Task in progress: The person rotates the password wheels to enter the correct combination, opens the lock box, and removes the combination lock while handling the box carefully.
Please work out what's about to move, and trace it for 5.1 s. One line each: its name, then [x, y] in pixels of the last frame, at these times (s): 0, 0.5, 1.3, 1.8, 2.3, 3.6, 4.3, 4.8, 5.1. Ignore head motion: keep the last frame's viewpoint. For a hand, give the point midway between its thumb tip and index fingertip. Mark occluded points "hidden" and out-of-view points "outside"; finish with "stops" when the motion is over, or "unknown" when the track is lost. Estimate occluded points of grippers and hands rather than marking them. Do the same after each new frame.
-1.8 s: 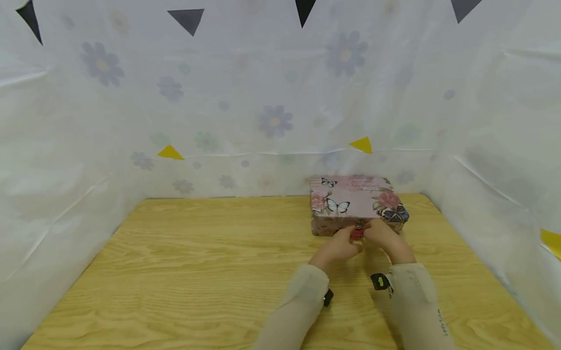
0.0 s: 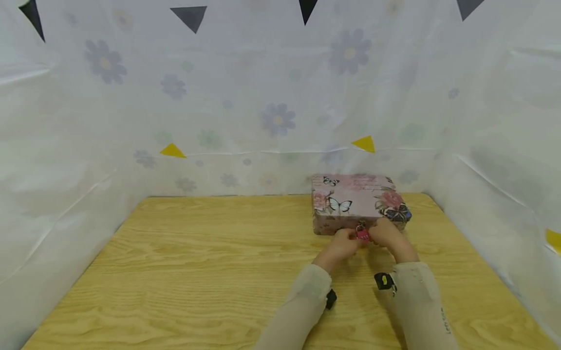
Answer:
right hand: [375, 237] [376, 237] [372, 237] [371, 236] [367, 233] [361, 235] stops

